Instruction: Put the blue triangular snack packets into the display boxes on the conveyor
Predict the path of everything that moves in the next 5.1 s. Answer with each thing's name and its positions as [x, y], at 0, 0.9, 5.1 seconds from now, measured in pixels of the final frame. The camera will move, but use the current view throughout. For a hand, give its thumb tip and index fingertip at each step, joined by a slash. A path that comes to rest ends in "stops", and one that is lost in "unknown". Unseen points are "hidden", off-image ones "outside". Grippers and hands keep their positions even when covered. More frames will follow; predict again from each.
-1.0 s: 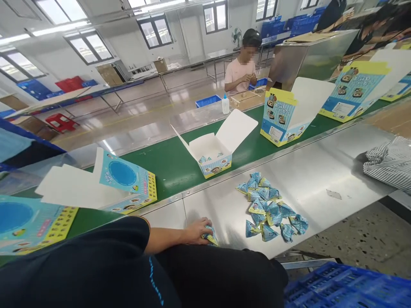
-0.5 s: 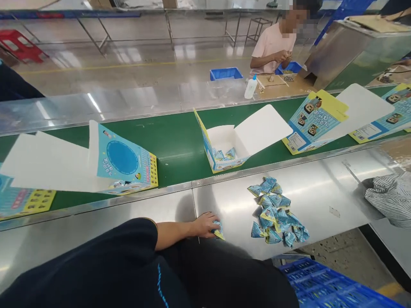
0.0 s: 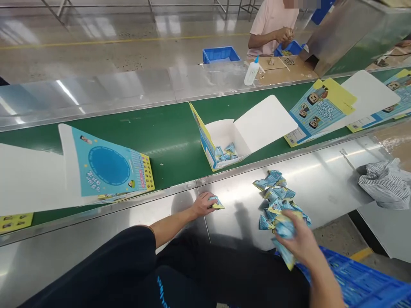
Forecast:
blue triangular snack packet: [216, 203] [227, 198] [291, 179]
left hand: [215, 208]/[216, 203] [226, 204]/[227, 197] [290, 180]/[288, 177]

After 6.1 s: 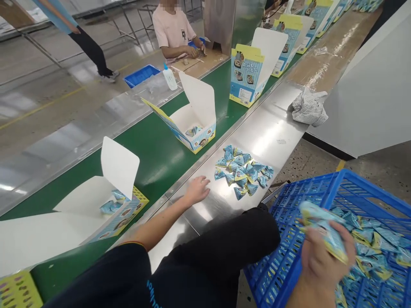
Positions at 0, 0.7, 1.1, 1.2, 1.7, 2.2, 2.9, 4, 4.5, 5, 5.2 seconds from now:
small bunch of blue snack packets: [323, 229] [301, 226] [279, 220] [305, 224] [274, 222] [207, 204] [207, 203] [236, 168] [239, 170] [237, 169] [236, 169]
blue triangular snack packet: hidden hidden hidden hidden [211, 186] [198, 184] [205, 187] [200, 165] [231, 167] [219, 172] [219, 175]
left hand: [208, 189]/[209, 183] [221, 176]/[223, 167] [224, 174]/[224, 172] [223, 175]/[224, 172] [211, 187]/[212, 182] [197, 186]/[195, 182] [205, 191]/[203, 184] [204, 167]/[202, 168] [222, 159]/[219, 159] [217, 162]/[217, 160] [214, 163]/[219, 163]
right hand: [304, 223]/[330, 224] [290, 229]/[303, 227] [285, 226]/[296, 225] [286, 226]/[296, 227] [261, 215]/[274, 213] [208, 209]/[204, 203] [210, 205]/[205, 200] [234, 164]/[239, 165] [238, 167]/[241, 168] [234, 167]/[237, 166] [234, 166]/[238, 166]

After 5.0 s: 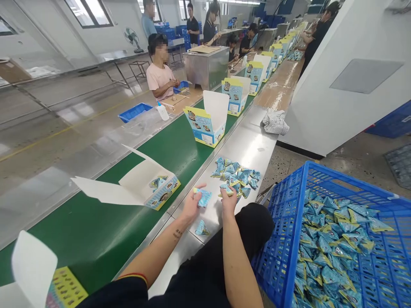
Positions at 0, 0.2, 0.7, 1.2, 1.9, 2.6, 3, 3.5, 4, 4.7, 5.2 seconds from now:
small bunch of blue snack packets: [227, 190] [226, 190] [227, 190] [223, 191] [217, 189] hidden hidden hidden hidden hidden hidden
blue triangular snack packet: [203, 198] [203, 201] [182, 193] [190, 194] [177, 195] [206, 190] [205, 132] hidden hidden hidden hidden
blue triangular snack packet: [201, 228] [201, 228] [201, 228] [201, 228] [201, 228] [201, 228] [201, 228] [197, 231] [206, 206] [211, 202] [214, 188]
left hand: [198, 185]/[200, 183] [194, 188]/[203, 186] [179, 195]/[191, 189] [191, 195]/[197, 190] [179, 193]/[177, 191] [207, 178]/[203, 183] [206, 124]/[198, 126] [212, 196]/[211, 197] [207, 204]/[207, 201] [211, 206]/[212, 200] [216, 193]/[213, 185]
right hand: [222, 188]/[227, 186] [222, 187]/[228, 186] [218, 190]/[228, 187] [217, 193]/[226, 189] [207, 191]/[213, 188] [208, 214]/[208, 212] [199, 228]/[197, 223] [198, 231]/[197, 229] [198, 233]/[197, 231] stops

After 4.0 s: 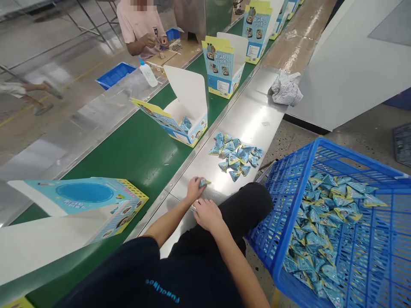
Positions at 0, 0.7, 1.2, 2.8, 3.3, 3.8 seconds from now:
blue triangular snack packet: [204, 183] [208, 179] [212, 168] [192, 186] [199, 189] [201, 190]
handful of blue snack packets: hidden hidden hidden [270, 247] [293, 228] [353, 177]
left hand: [205, 182]/[204, 179] [209, 184]/[209, 178] [214, 175]/[211, 165] [198, 193]/[196, 187] [203, 193]/[202, 188] [205, 195]/[205, 189]
right hand: [195, 211]/[195, 208] [195, 211]/[195, 208] [196, 212]/[196, 206] [267, 237]/[280, 239] unknown

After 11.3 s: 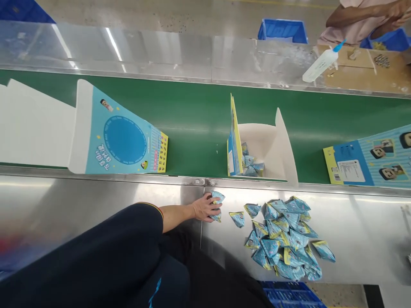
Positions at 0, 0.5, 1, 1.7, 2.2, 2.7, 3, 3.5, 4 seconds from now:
blue triangular snack packet: [237, 218] [237, 218] [237, 218] [237, 218] [236, 215] [236, 192] [219, 194] [224, 192] [224, 192]
left hand: [212, 220]/[218, 213] [214, 223]/[219, 216] [217, 214]/[221, 206] [234, 162]/[240, 149] [236, 218]/[237, 212] [231, 193]/[231, 191] [213, 195]/[212, 193] [221, 218]/[228, 208] [220, 217]/[222, 215]

